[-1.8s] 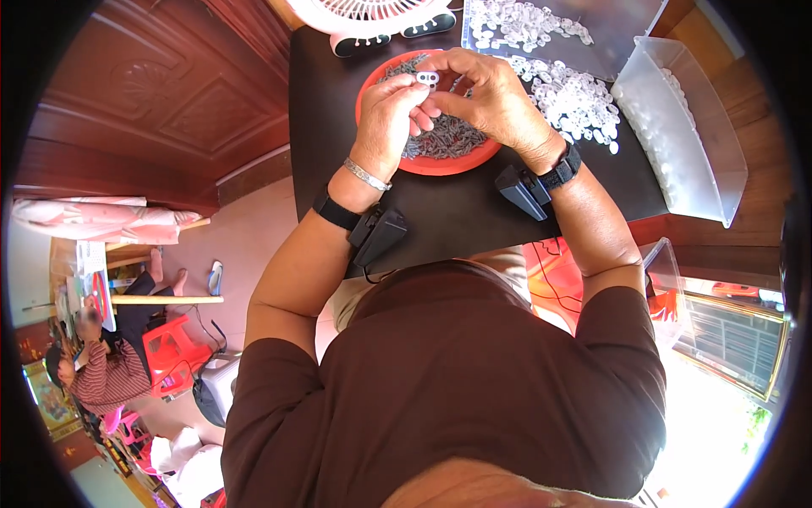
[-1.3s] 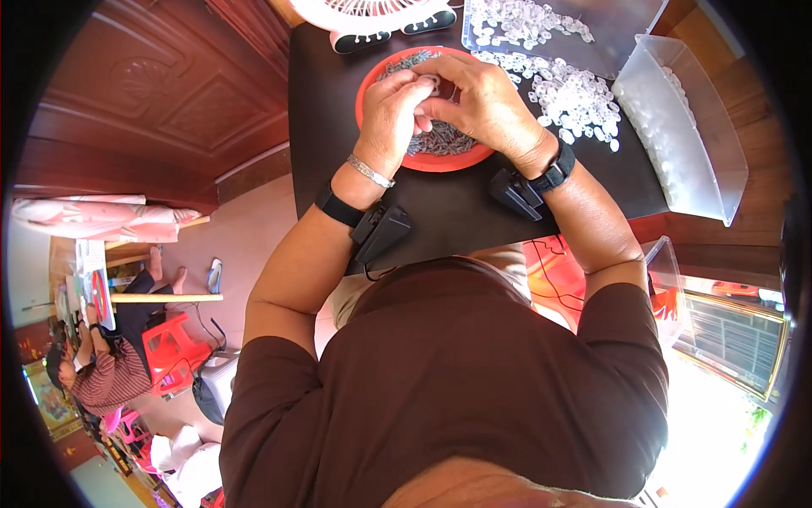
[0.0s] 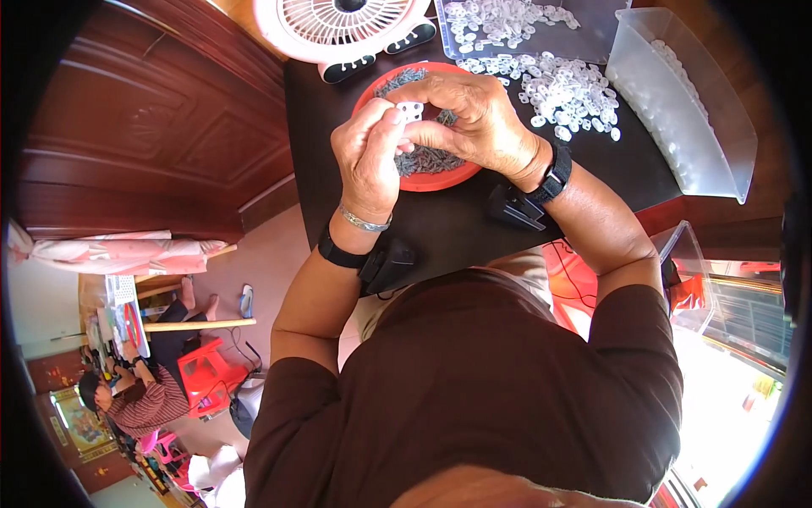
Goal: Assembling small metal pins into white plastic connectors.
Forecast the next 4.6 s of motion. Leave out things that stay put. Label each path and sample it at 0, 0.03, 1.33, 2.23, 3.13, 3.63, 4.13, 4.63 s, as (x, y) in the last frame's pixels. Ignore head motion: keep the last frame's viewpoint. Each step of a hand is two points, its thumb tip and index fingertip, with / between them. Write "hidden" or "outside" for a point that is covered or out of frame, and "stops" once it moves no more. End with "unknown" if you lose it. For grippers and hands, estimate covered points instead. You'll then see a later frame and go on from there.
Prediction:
white plastic connector: (410, 112) (410, 112) (406, 116) (404, 96) hidden hidden hidden hidden
left hand: (395, 109)/(405, 132) (395, 108)/(404, 134) (387, 113)/(402, 134) (358, 98)/(383, 98) (377, 231)/(398, 241) (397, 231)/(413, 244) (403, 237)/(417, 248) (402, 221)/(423, 227)
right hand: (405, 140)/(400, 98) (405, 141)/(399, 98) (402, 137)/(402, 113) (400, 123)/(395, 90) (711, 65)/(714, 52) (501, 63)/(488, 48) (508, 71)/(506, 68) (470, 124)/(461, 114)

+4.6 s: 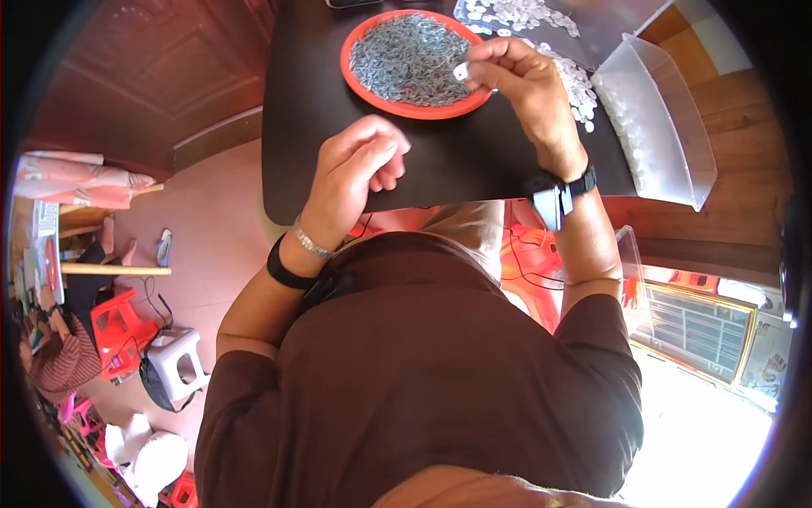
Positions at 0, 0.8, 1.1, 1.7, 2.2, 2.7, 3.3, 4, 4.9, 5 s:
white plastic connector: (462, 71) (407, 139) (392, 137) (391, 149) (385, 147) (381, 135) (373, 127) (372, 120) (391, 110) (402, 114)
red bowl of metal pins: (417, 63) (417, 63) (417, 63) (407, 85) (405, 104) stops
left hand: (387, 137)/(403, 152) (395, 138)/(412, 161) (391, 140)/(403, 156) (388, 149)/(395, 166) (383, 153)/(391, 168) (377, 136)/(388, 156) (372, 130)/(380, 151) (371, 124)/(379, 143) (391, 116)/(396, 129) (401, 123)/(399, 122)
right hand: (477, 69)/(470, 59) (429, 154)/(415, 148) (415, 146)/(404, 141) (416, 151)/(411, 141) (412, 133)/(414, 126) (403, 126)/(403, 121) (412, 122)/(415, 119) (412, 112)/(417, 108) stops

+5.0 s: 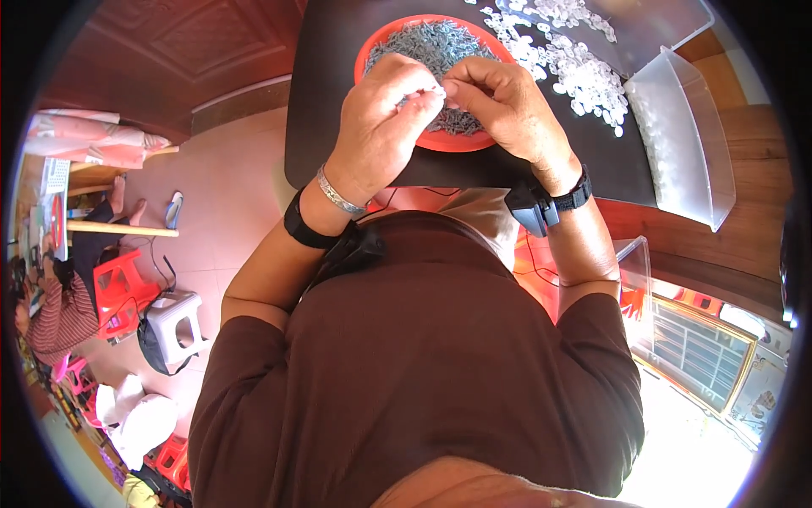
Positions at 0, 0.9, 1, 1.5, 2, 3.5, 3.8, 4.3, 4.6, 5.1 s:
white plastic connector: (436, 90) (412, 79) (410, 80) (423, 83) (430, 83) (426, 79) (425, 78) (440, 88) stops
left hand: (434, 99)/(432, 98) (407, 80)/(420, 96) (406, 82)/(417, 97) (419, 84)/(431, 94) (426, 85)/(439, 101) (422, 80)/(432, 96) (422, 81)/(431, 97) (436, 89)/(441, 96) (435, 88)/(443, 107) (440, 92)/(444, 107)
right hand: (450, 92)/(449, 92) (436, 86)/(438, 82) (439, 84)/(440, 82) (447, 81)/(438, 79) (441, 83)/(433, 85) (470, 83)/(469, 93) (457, 84)/(458, 85) (452, 97)/(449, 97) (455, 99)/(452, 98) (460, 103)/(461, 96)

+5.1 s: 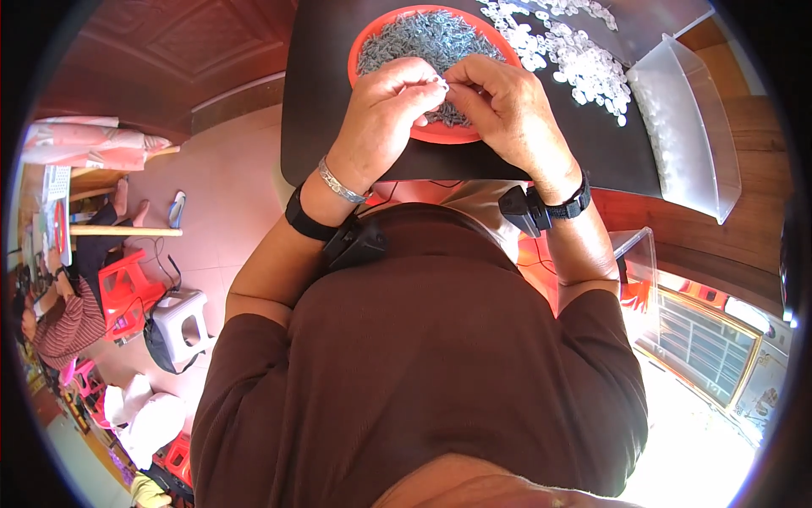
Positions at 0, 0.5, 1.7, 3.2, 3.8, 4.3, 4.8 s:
white plastic connector: (440, 83) (433, 76) (442, 87) (433, 78) (433, 73) stops
left hand: (435, 84)/(440, 99) (428, 77)/(434, 97) (439, 91)/(442, 102) (431, 81)/(439, 89) (433, 77)/(439, 82) (420, 73)/(434, 88) (423, 73)/(436, 89)
right hand: (457, 94)/(457, 87) (454, 98)/(453, 93) (455, 108)/(456, 103) (448, 106)/(449, 98) (451, 96)/(453, 89) (458, 85)/(458, 83) (483, 65)/(480, 73)

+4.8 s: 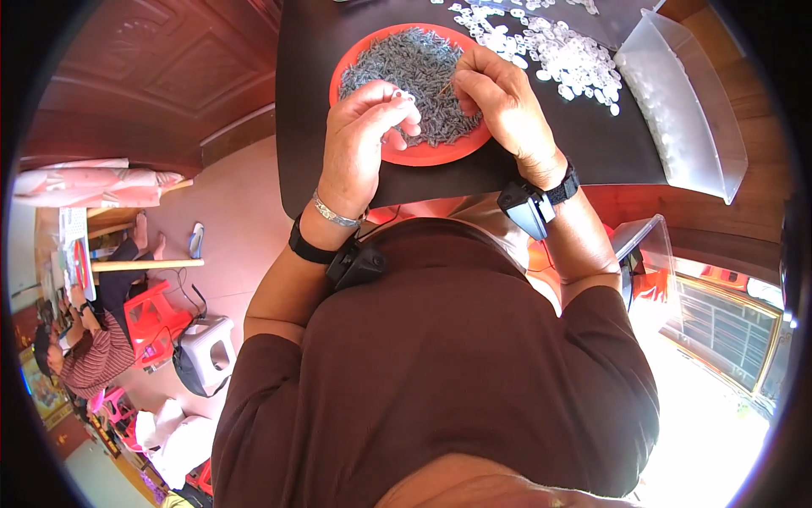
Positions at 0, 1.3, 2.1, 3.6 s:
white plastic connector: (405, 97) outside (426, 3) hidden
left hand: (399, 98)/(414, 112) outside (425, 6)/(434, 13) outside/(404, 0)
right hand: (459, 78)/(459, 86) (462, 7)/(450, 14) (436, 25)/(433, 34) (419, 68)/(405, 52)

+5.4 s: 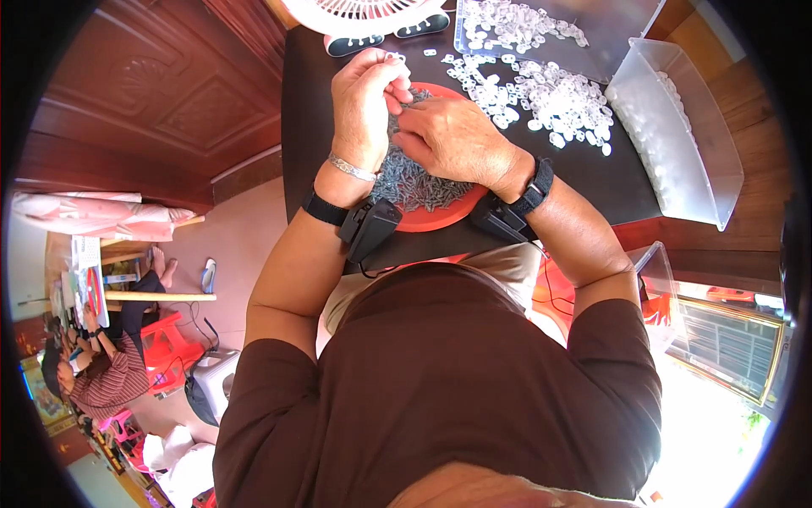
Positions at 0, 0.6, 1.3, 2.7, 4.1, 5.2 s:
white plastic connector: (396, 58) (396, 57) (397, 58) (414, 67) (398, 56) (398, 56)
left hand: (395, 60)/(404, 69) (392, 59)/(401, 70) (395, 60)/(404, 70) (412, 68)/(424, 77) (388, 59)/(401, 69) (392, 60)/(404, 68)
right hand: (407, 143)/(418, 136) (409, 135)/(418, 125) (412, 132)/(419, 122) (420, 145)/(426, 136) (439, 116)/(434, 107) (451, 147)/(447, 143)

